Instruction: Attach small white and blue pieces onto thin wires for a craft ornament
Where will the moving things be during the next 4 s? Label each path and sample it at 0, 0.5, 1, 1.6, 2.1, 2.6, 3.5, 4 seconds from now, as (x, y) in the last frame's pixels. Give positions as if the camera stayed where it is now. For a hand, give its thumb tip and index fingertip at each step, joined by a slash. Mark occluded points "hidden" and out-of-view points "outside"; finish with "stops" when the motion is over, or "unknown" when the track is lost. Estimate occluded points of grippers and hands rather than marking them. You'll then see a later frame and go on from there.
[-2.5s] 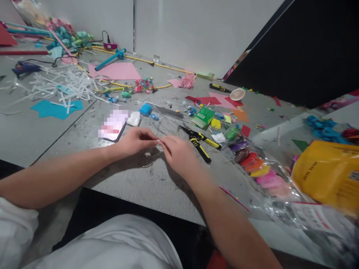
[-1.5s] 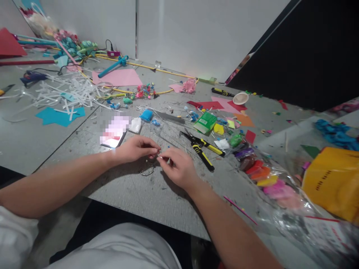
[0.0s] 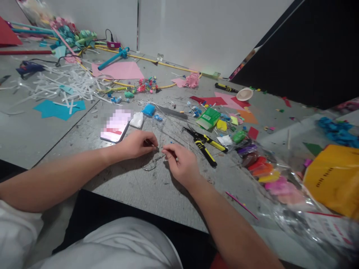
thin wire frame with white tip: (154, 161) (157, 159) (162, 149) (160, 146) (163, 146) (166, 147) stops
small white clay piece: (162, 150) hidden hidden hidden (170, 164) (169, 161) (170, 161) hidden
left hand: (156, 150)/(156, 149) (151, 147)/(151, 155) (153, 159)/(148, 157) (150, 148)/(150, 145) (159, 158)/(170, 156) (170, 165)/(165, 159) (171, 168)/(169, 160) (154, 141)/(152, 141)
right hand: (165, 152)/(163, 151) (165, 167)/(175, 168) (169, 160)/(178, 164) (167, 178)/(176, 167) (170, 162)/(177, 163) (173, 165)/(171, 162) (178, 163)/(178, 167) (173, 162)/(172, 161)

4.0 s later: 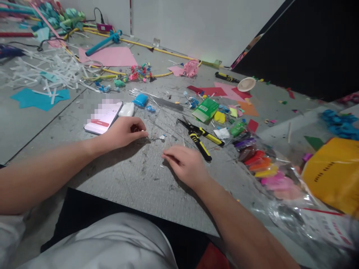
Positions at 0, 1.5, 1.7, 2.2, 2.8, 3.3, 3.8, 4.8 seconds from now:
small white clay piece: hidden (152, 157) (152, 159) (159, 156) (163, 156) (167, 156) (166, 158) (164, 170)
left hand: (145, 133)/(143, 134) (154, 164)/(148, 161) (154, 166)/(145, 163) (162, 160)/(157, 157) (163, 165)/(161, 169) (174, 160)/(166, 160) (174, 162)/(167, 162) (167, 176)/(176, 175)
right hand: (163, 156)/(162, 155) (153, 159)/(152, 155) (152, 161)/(152, 158) (175, 149)/(174, 148) (185, 154)/(175, 168) (167, 160)/(165, 172) (168, 160)/(172, 173) (161, 173)/(171, 181)

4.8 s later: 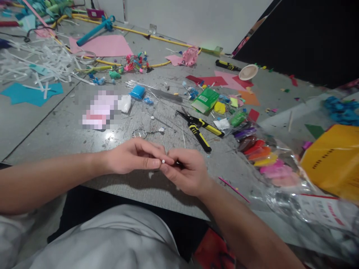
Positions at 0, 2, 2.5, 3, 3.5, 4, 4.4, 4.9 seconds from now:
small white clay piece: (163, 161) (157, 119) hidden hidden hidden (163, 140) (163, 141) (150, 133)
left hand: (165, 167)/(175, 166) (156, 121)/(154, 121) (142, 120)/(139, 103) (143, 125)/(142, 121) (150, 127)/(151, 128) (165, 143)/(163, 144) (166, 146)/(163, 146) (142, 126)/(139, 130)

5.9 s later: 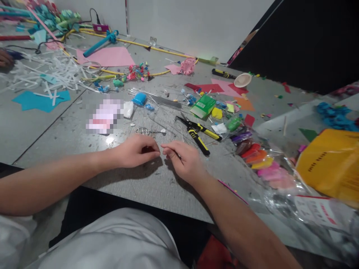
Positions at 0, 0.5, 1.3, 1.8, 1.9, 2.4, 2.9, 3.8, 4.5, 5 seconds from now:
small white clay piece: hidden (155, 155) (157, 155) (157, 156) (157, 157) (160, 152) (160, 147) (159, 137) stops
left hand: (159, 153)/(155, 158) (162, 161)/(156, 159) (162, 162)/(155, 160) (162, 161)/(155, 160) (161, 160)/(154, 159) (160, 155)/(154, 157) (152, 157)/(154, 157) (166, 143)/(156, 140) stops
right hand: (165, 151)/(161, 150) (159, 160)/(154, 153) (163, 161)/(155, 156) (161, 160)/(157, 158) (160, 159)/(158, 158) (164, 153)/(161, 149) (164, 153)/(160, 151) (191, 149)/(166, 146) (194, 153)/(161, 137) (194, 157)/(161, 136)

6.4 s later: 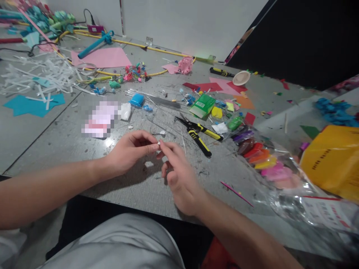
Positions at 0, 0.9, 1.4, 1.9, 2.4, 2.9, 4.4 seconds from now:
small white clay piece: (159, 143) (160, 144) (162, 152) (160, 158) hidden hidden (158, 147)
left hand: (167, 149)/(157, 146) (166, 148)/(161, 146) (166, 156)/(162, 154) (163, 162)/(159, 162) (143, 146)/(144, 148) (134, 126)/(135, 128) (158, 148)/(158, 150)
right hand: (173, 176)/(160, 141) (161, 164)/(159, 144) (163, 156)/(163, 151) (169, 156)/(166, 146) (169, 146)/(167, 147) (167, 147)/(166, 149) (160, 149)/(158, 150)

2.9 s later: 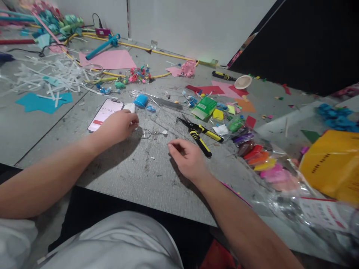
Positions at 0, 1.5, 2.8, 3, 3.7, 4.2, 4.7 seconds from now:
small white clay piece: hidden (160, 146) (163, 149) (164, 147) (162, 147) (158, 153) (157, 155)
left hand: (137, 125)/(138, 127) (160, 147)/(160, 149) (158, 150)/(164, 152) (157, 151)/(162, 152) (163, 151)/(158, 154) (163, 158)/(157, 158) (155, 162)/(155, 160)
right hand: (169, 146)/(168, 147) (162, 147)/(160, 148) (164, 148)/(163, 147) (163, 149)/(163, 149) (165, 150)/(160, 149) (161, 158)/(156, 151) (159, 157)/(157, 154)

